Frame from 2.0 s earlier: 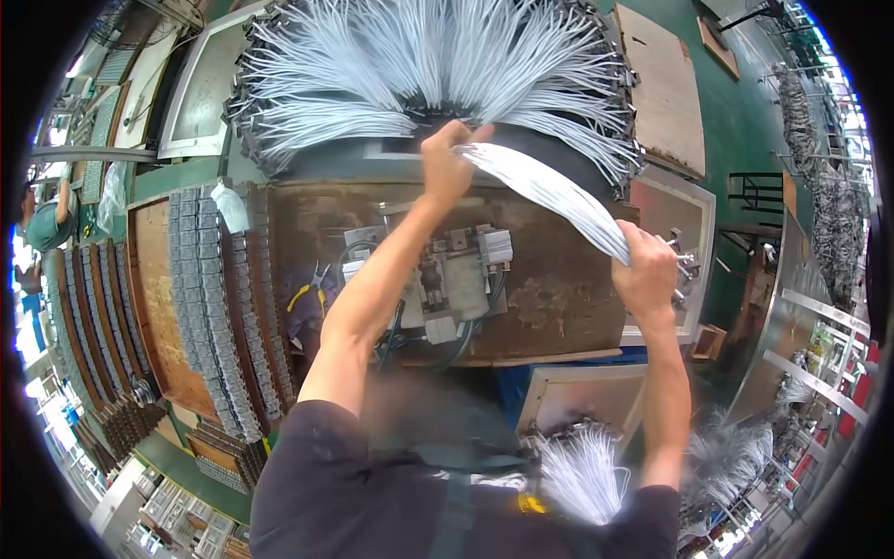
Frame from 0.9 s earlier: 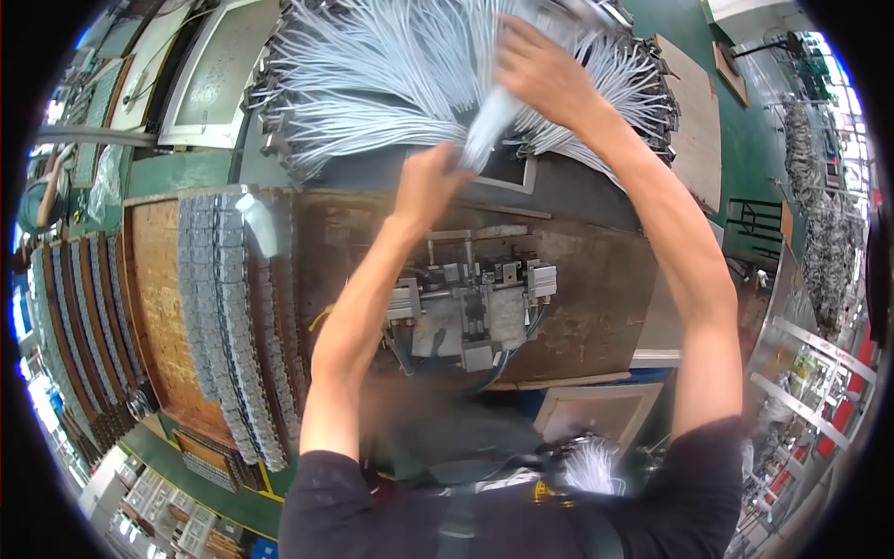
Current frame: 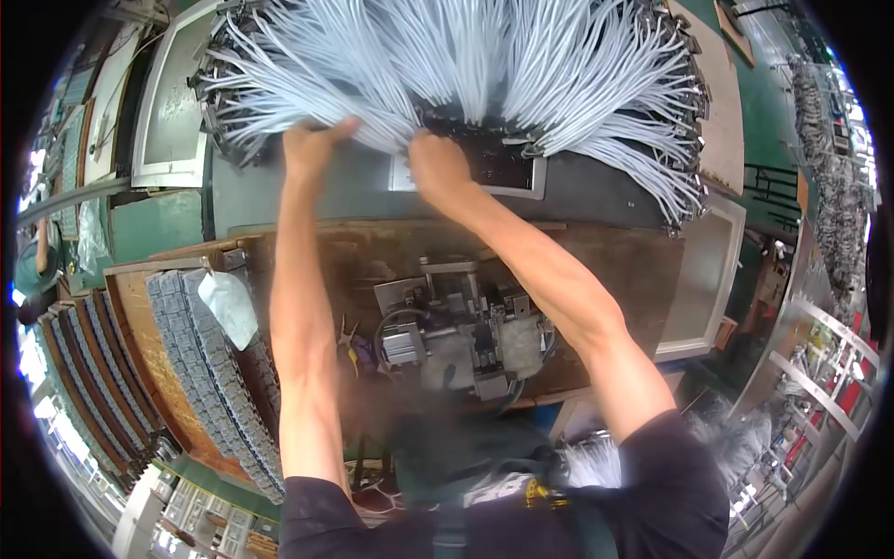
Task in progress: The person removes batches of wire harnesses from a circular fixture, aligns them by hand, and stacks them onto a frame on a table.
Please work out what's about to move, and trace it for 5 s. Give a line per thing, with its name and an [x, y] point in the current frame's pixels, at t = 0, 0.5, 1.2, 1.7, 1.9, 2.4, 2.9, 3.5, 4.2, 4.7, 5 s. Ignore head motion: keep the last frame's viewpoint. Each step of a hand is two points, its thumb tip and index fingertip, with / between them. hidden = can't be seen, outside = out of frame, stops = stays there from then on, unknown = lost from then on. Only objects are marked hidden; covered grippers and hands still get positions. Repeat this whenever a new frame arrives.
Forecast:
bundle of white wire harnesses: hidden hidden [621, 521] [617, 505] [646, 522] [664, 500] [710, 494] [713, 407] [652, 395] [651, 258] [568, 194]
left hand: [352, 122]/[337, 128] [340, 128]/[299, 128] [617, 522]/[630, 514] [615, 512]/[607, 509] [648, 518]/[632, 519] [659, 498]/[643, 500] [708, 485]/[695, 483] [701, 419]/[687, 422] [602, 365]/[627, 368] [551, 188]/[537, 182] [465, 178]/[464, 153]
right hand: [415, 160]/[425, 152] [571, 354]/[578, 337] [586, 506]/[588, 501] [583, 496]/[593, 492] [579, 489]/[588, 487] [604, 491]/[598, 491] [571, 475]/[581, 466] [629, 456]/[675, 435] [675, 402]/[683, 393] [681, 299]/[686, 284] [600, 206]/[598, 197]

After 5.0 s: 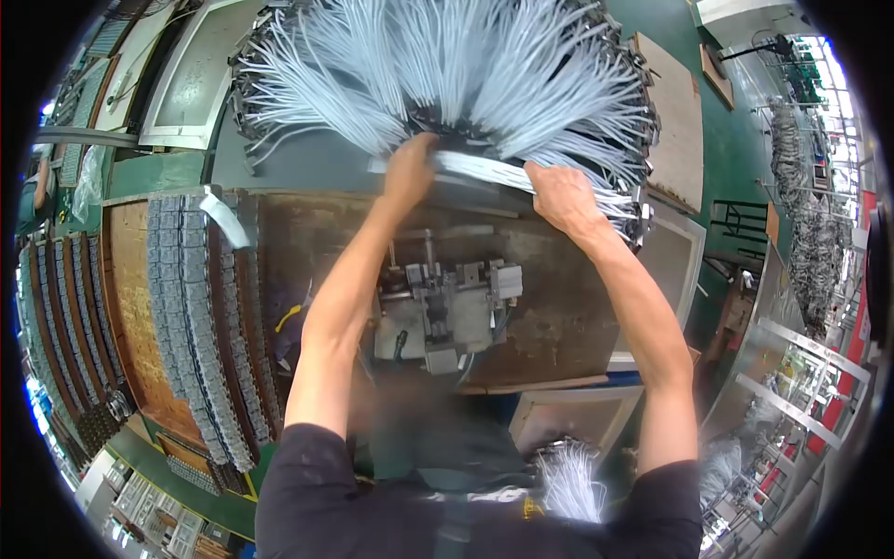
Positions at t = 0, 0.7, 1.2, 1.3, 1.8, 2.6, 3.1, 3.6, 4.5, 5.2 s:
bundle of white wire harnesses: [517, 176] [378, 45] hidden hidden hidden hidden hidden hidden hidden hidden
bundle of white wire harnesses: hidden hidden hidden hidden hidden hidden [595, 521] [591, 528] outside [635, 468]
bundle of white wire harnesses: hidden hidden hidden hidden hidden outside outside outside [551, 541] [551, 541]
left hand: [433, 161]/[434, 140] [417, 89]/[398, 92] [639, 287]/[632, 269] [650, 421]/[656, 414] [550, 514]/[558, 513] [554, 555]/[562, 558] [569, 535]/[571, 534] [567, 538]/[572, 536] outside [637, 493]/[624, 494]
right hand: [544, 185]/[542, 178] [473, 233]/[468, 214] [514, 455]/[519, 452] [516, 470]/[522, 466] [542, 528]/[544, 530] [520, 538]/[531, 536] outside outside/[532, 556] outside [572, 475]/[611, 457]

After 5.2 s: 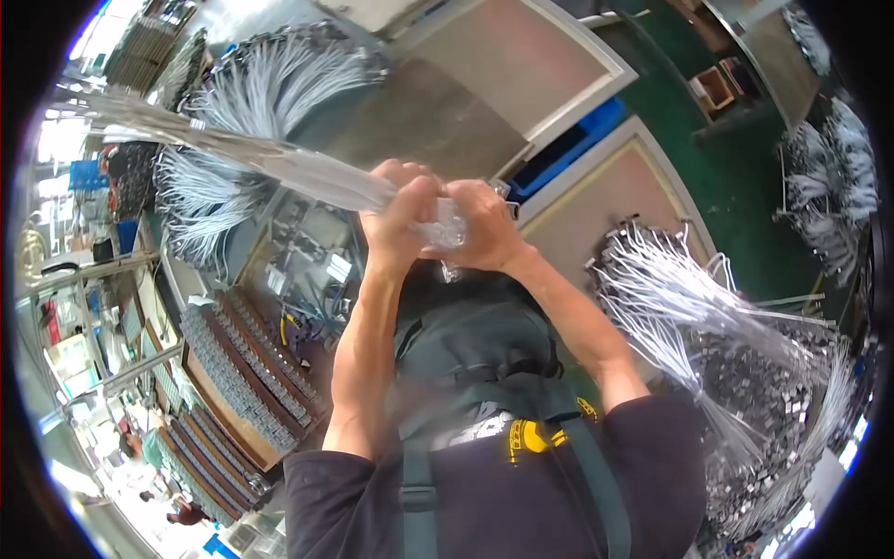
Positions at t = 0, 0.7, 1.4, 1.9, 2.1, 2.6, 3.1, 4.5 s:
bundle of white wire harnesses: [314, 175] [309, 156] [286, 115] [296, 107] [278, 97] [291, 88] hidden hidden
bundle of white wire harnesses: [687, 375] [687, 375] [687, 375] [687, 375] [687, 375] [687, 375] [687, 375] [651, 313]
left hand: [420, 181]/[406, 203] [358, 147]/[359, 149] [245, 163]/[247, 160] [290, 170]/[286, 172] [268, 148]/[263, 153] [278, 141]/[280, 145] [494, 110]/[490, 102] [667, 345]/[659, 347]
right hand: [423, 250]/[440, 190] [393, 164]/[389, 150] [308, 99]/[297, 93] [289, 85]/[286, 87] [291, 69]/[287, 71] [289, 90]/[280, 86] [550, 361]/[558, 353] [652, 345]/[642, 351]

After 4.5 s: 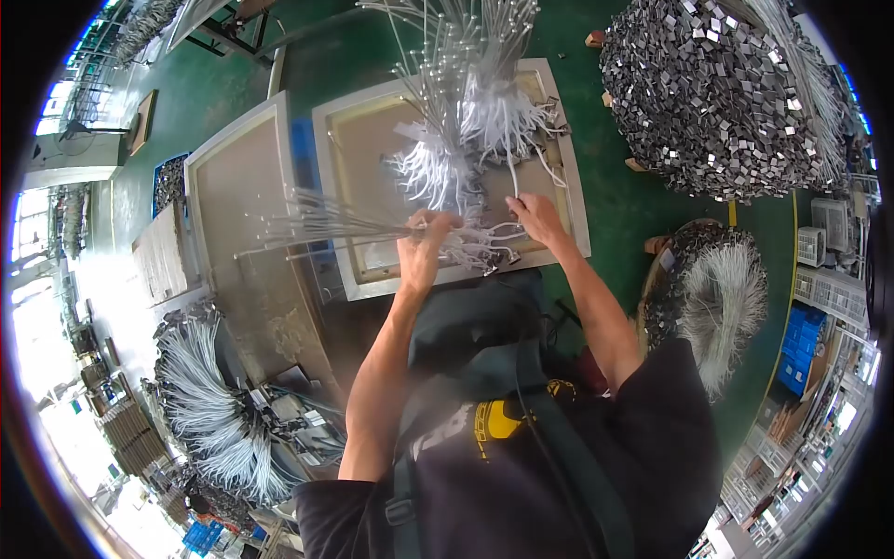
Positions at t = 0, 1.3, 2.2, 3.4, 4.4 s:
bundle of white wire harnesses: [391, 232] [233, 362] [209, 384] [188, 381] [195, 358]
left hand: [445, 219]/[455, 223] [229, 327]/[255, 352] [198, 369]/[207, 376] [227, 417]/[224, 416] [213, 372]/[209, 381]
right hand: [505, 200]/[514, 211] [345, 335]/[321, 289] [245, 366]/[232, 355] [162, 383]/[162, 391] [367, 321]/[364, 315]

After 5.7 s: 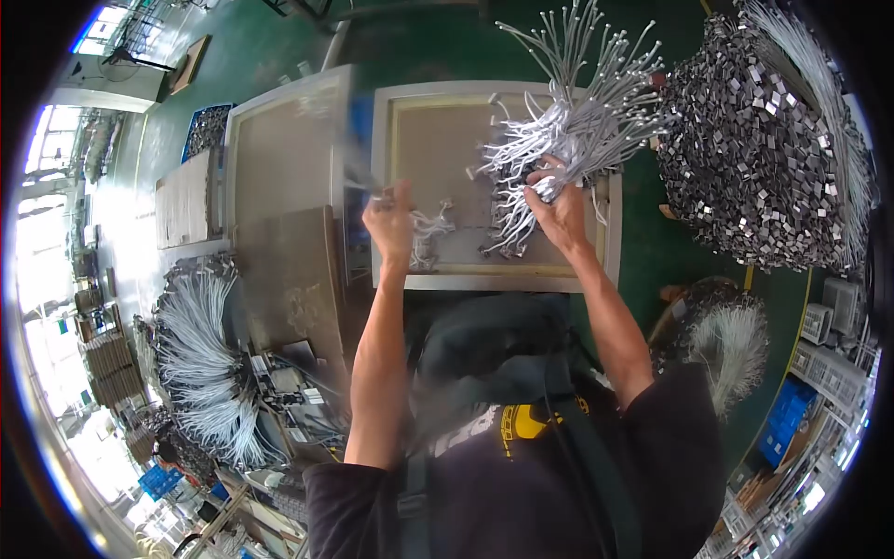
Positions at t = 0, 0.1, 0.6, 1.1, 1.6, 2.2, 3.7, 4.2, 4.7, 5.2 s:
bundle of white wire harnesses: [374, 189] [351, 200] [285, 269] [273, 325] [195, 361] [201, 347] hidden hidden hidden hidden
bundle of white wire harnesses: hidden hidden hidden hidden hidden hidden [559, 223] [343, 254] [289, 301] [195, 354]
left hand: [403, 180]/[406, 193] [390, 192]/[392, 202] [318, 235]/[331, 257] [271, 359]/[237, 373] [208, 401]/[219, 402] [225, 368]/[226, 376] [548, 230]/[541, 219] [428, 263]/[421, 276] [354, 280]/[356, 293] [210, 317]/[221, 329]
right hand: [526, 191]/[537, 165] [522, 204]/[543, 169] [395, 279]/[384, 223] [310, 285]/[296, 281] [191, 342]/[185, 346] [186, 347]/[185, 346] [553, 249]/[552, 238] [480, 222]/[478, 216] [455, 265]/[465, 225] [280, 320]/[263, 295]

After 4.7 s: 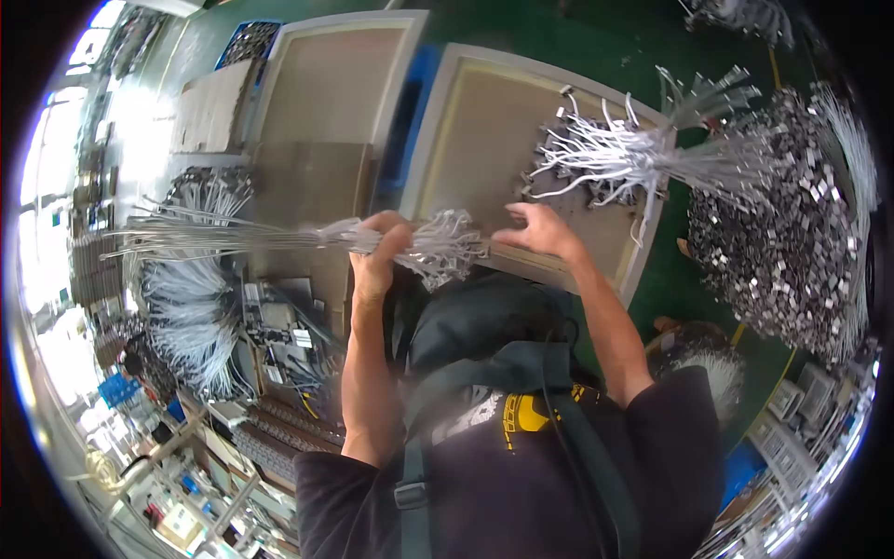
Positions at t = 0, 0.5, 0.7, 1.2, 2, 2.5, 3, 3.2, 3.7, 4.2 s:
bundle of white wire harnesses: [321, 238] [193, 275] [188, 276] [197, 281] [201, 262] [219, 247] [202, 241] [215, 227] hidden hidden
bundle of white wire harnesses: [650, 154] [650, 154] [650, 154] [650, 154] [650, 154] [650, 154] [650, 154] [650, 154] [650, 154] [631, 143]
left hand: [401, 232]/[398, 245] [226, 237]/[234, 253] [203, 234]/[209, 238] [196, 256]/[205, 256] [204, 303]/[210, 301] [233, 295]/[229, 288] [223, 277]/[206, 277] [233, 258]/[220, 263] [235, 225]/[223, 224] [627, 192]/[631, 150]
right hand: [499, 242]/[514, 205] [298, 254]/[286, 223] [262, 257]/[248, 226] [248, 254]/[239, 243] [198, 257]/[197, 245] [202, 248]/[198, 248] [202, 225]/[202, 227] [213, 219]/[210, 221] [350, 264]/[343, 248] [621, 266]/[635, 252]

